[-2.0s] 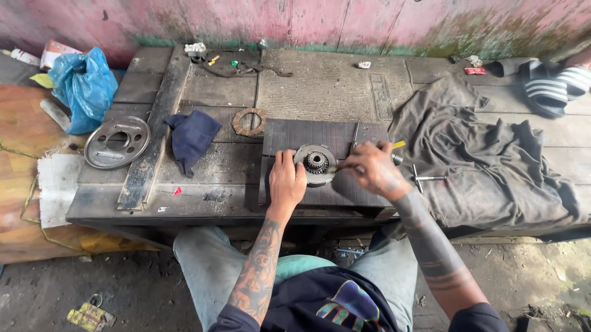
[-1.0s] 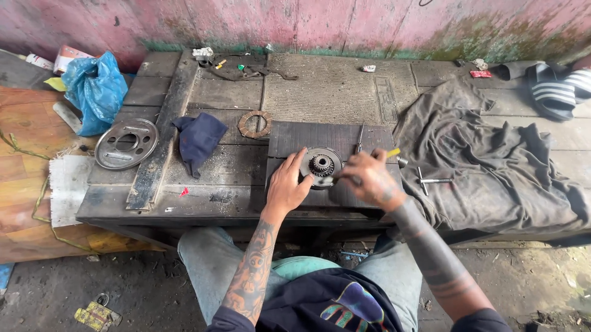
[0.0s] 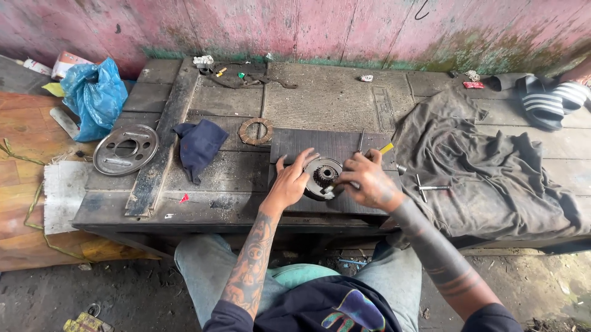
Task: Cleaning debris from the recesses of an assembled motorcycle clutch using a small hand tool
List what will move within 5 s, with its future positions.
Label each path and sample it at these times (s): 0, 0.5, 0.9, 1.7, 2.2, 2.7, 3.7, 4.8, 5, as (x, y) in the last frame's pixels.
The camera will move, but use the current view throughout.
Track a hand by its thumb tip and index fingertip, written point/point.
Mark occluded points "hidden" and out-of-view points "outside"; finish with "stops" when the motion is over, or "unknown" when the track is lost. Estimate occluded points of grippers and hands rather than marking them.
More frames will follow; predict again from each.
round metal clutch assembly with gear: (324, 177) (325, 181) (325, 181) (320, 186) (319, 184) (315, 186) stops
yellow-handled brush: (362, 169) (363, 175) (368, 161) (371, 165) (364, 166) (353, 180) (364, 166) (358, 174) (360, 166)
left hand: (303, 178)/(312, 148) (313, 171)/(313, 148) (345, 216)/(307, 164) (321, 215)/(307, 159) (327, 212)/(304, 162) (309, 215)/(302, 167) (315, 212)/(303, 166) (326, 212)/(304, 163) (320, 214)/(302, 162)
right hand: (345, 186)/(345, 184) (349, 187)/(353, 186) (352, 178)/(355, 176) (354, 183)/(356, 180) (347, 188)/(346, 185) (341, 194)/(343, 194) (344, 188)/(345, 186) (342, 193)/(344, 192) (344, 186)/(347, 184)

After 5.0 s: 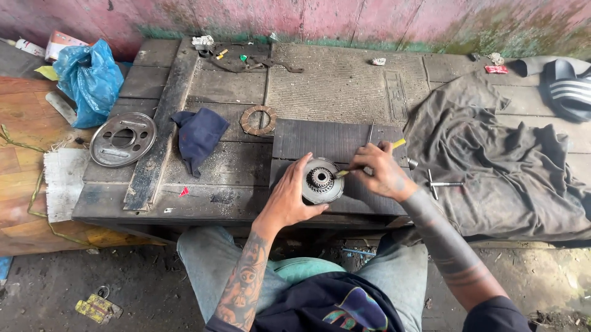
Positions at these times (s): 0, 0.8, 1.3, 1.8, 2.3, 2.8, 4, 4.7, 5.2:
yellow-handled brush: (371, 159) (372, 154) (366, 163) (356, 175) (370, 168) (372, 159) (355, 177) (370, 159) (369, 160)
left hand: (325, 209)/(309, 153) (312, 206)/(307, 154) (300, 197)/(304, 154) (326, 211)/(305, 154) (321, 209)/(308, 156) (324, 207)/(308, 156) (321, 210)/(306, 155) (318, 208)/(308, 158) (323, 209)/(303, 154)
right hand: (353, 179)/(356, 178) (353, 176)/(353, 174) (347, 183)/(348, 185) (344, 189)/(344, 190) (350, 185)/(352, 183) (351, 176)/(354, 175) (343, 190)/(346, 192) (348, 176)/(351, 176) (345, 183)/(348, 180)

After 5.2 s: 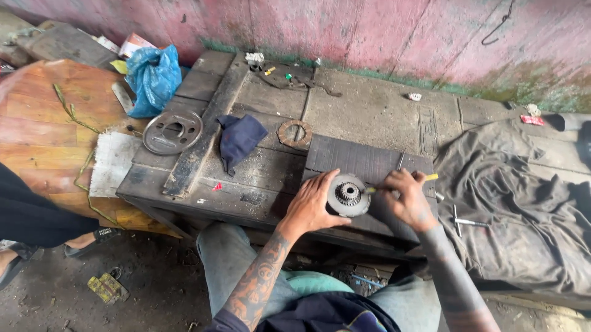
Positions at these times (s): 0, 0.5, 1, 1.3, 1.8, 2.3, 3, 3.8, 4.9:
yellow-handled brush: (402, 184) (394, 188) (384, 195) (395, 188) (387, 196) (383, 198) (401, 187) (377, 167) (364, 152)
left hand: (350, 224)/(338, 169) (349, 223)/(339, 168) (346, 224)/(341, 168) (356, 223)/(344, 169) (350, 226)/(344, 175) (351, 224)/(345, 172) (350, 223)/(346, 172) (347, 223)/(339, 166) (344, 222)/(330, 160)
right hand: (375, 203)/(378, 201) (372, 203)/(375, 205) (367, 208)/(368, 209) (373, 203)/(377, 206) (366, 210)/(369, 213) (366, 211)/(369, 212) (379, 199)/(382, 201) (361, 178)/(361, 176) (351, 174)/(346, 174)

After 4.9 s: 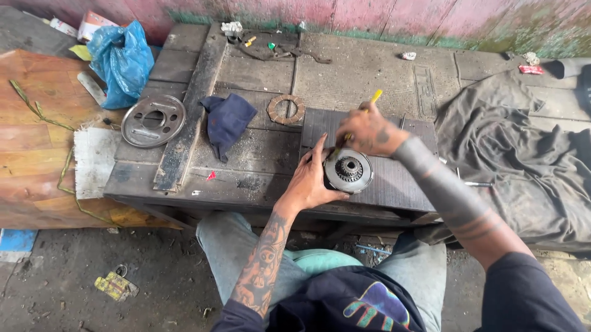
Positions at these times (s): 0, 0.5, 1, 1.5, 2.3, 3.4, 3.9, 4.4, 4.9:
yellow-handled brush: (357, 123) (379, 133) (420, 172) (402, 164) (413, 167) stops
dark blue cloth: (226, 121) (226, 121) (226, 121) (221, 121) (384, 240) (403, 214) (419, 218) (423, 219) (369, 196)
small screwdriver: (402, 123) (402, 123) (402, 123) (410, 141) stops
left hand: (343, 198)/(322, 135) (344, 198)/(326, 135) (311, 154)/(297, 126) (201, 124)/(199, 119) (365, 230)/(376, 213) (396, 237)/(391, 228) (399, 216)/(400, 229) (425, 234)/(418, 236) (353, 171)/(344, 153)
right hand: (346, 147)/(340, 148) (358, 149)/(355, 141) (403, 170)/(396, 159) (401, 167)/(406, 147) (399, 250)/(404, 243) (412, 194)/(407, 202) (420, 219)/(428, 226) (427, 232)/(405, 209) (376, 212)/(375, 197)

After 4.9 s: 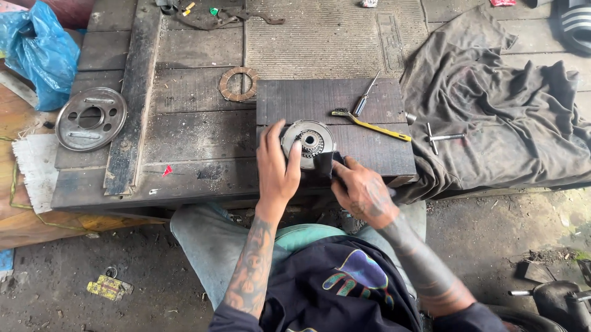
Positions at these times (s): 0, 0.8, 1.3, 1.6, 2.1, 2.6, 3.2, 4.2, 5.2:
round metal clutch assembly with gear: (307, 144) (314, 143) (309, 141) (309, 143) (307, 141) (320, 146) (323, 157) (324, 160) (333, 138)
dark blue cloth: (327, 166) (338, 155) (333, 154) (337, 145) (341, 149) (375, 168) (353, 160) (375, 182) (351, 150)
left hand: (299, 145)/(290, 126) (305, 137)/(296, 120) (304, 137)/(295, 119) (305, 139)/(296, 121) (303, 136)/(295, 117) (312, 141)/(303, 117) (340, 180)/(297, 128) (331, 187)/(303, 126) (335, 165)/(308, 114)
right hand: (337, 182)/(335, 166) (347, 167)/(342, 156) (345, 162)/(333, 149) (346, 160)/(337, 140) (353, 158)/(342, 146) (342, 133)/(331, 124) (363, 164)/(353, 156) (351, 152)/(347, 150) (350, 167)/(365, 161)

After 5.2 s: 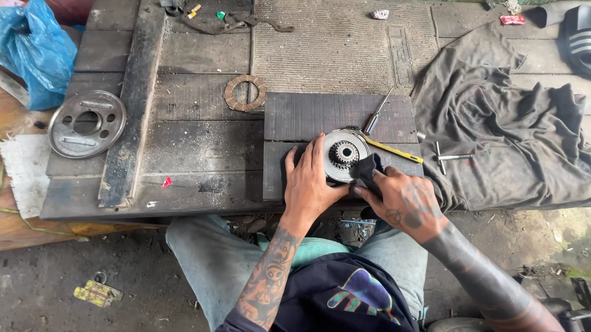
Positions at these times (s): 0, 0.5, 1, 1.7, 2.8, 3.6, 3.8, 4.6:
round metal clutch assembly with gear: (344, 155) (341, 161) (342, 159) (342, 151) (329, 166) (333, 164) (336, 160) (344, 160)
dark blue cloth: (366, 172) (389, 182) (389, 184) (392, 203) (362, 180) (355, 171) (365, 179) (362, 184)
left hand: (348, 186)/(322, 133) (348, 187)/(320, 130) (349, 190)/(319, 133) (322, 176)/(315, 129) (347, 190)/(313, 129) (345, 189)/(309, 129) (346, 189)/(309, 129) (348, 191)/(318, 131)
right hand: (365, 190)/(380, 184) (339, 159)/(351, 148) (361, 177)/(379, 161) (306, 201)/(333, 178) (314, 187)/(335, 165) (315, 167)/(337, 149) (335, 168)/(360, 158) (369, 188)/(363, 174)

